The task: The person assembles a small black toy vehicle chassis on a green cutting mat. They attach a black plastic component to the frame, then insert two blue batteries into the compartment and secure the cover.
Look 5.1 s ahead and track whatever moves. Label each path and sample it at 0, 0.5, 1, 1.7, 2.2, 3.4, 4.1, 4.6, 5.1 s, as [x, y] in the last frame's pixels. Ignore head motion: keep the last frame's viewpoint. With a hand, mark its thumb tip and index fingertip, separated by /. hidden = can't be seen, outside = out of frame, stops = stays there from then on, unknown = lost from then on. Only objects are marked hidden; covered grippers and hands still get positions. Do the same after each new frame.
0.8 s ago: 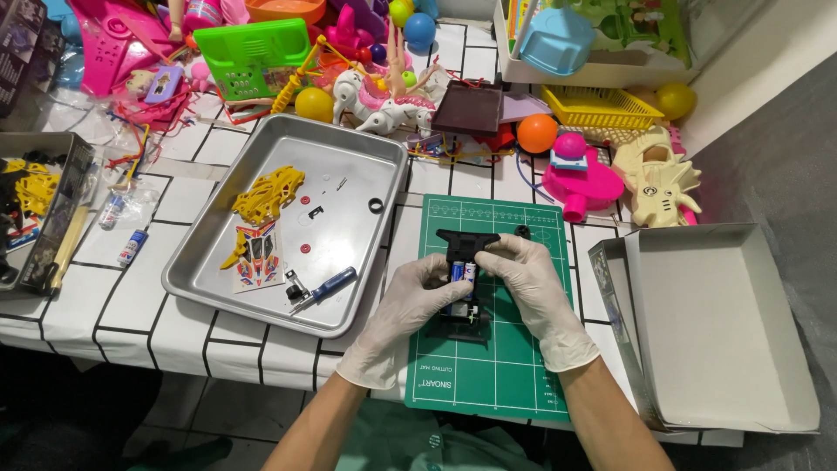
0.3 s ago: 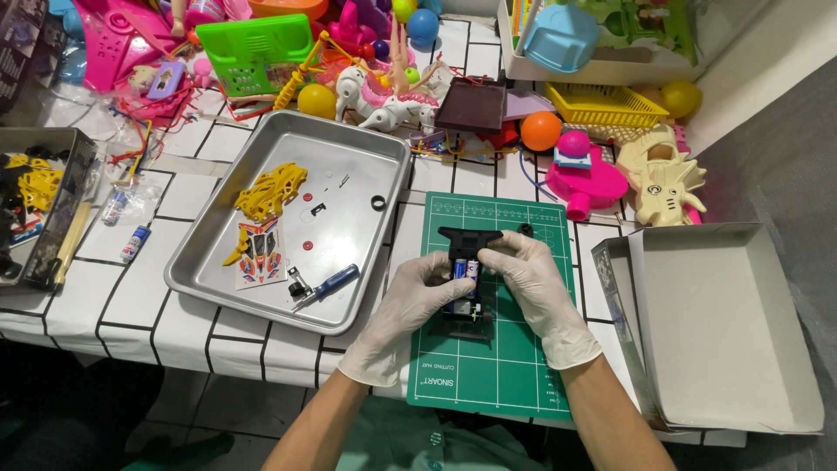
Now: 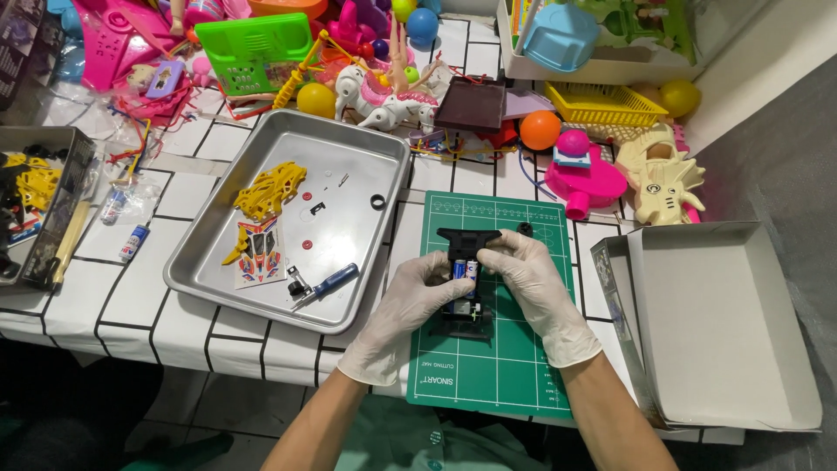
right hand: [467, 255]/[470, 242] [473, 254]/[475, 242] [472, 258]/[479, 249] [477, 253]/[477, 243] [477, 255]/[478, 243] [472, 260]/[479, 236] [465, 259]/[473, 233] [459, 264]/[468, 232] [469, 266]/[466, 222]

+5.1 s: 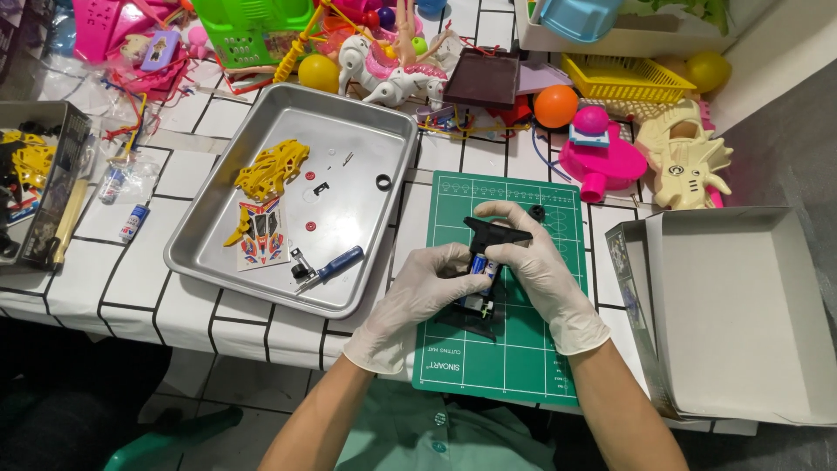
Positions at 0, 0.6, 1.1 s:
left hand: [496, 286]/[490, 271] [495, 288]/[491, 271] [483, 275]/[475, 264]

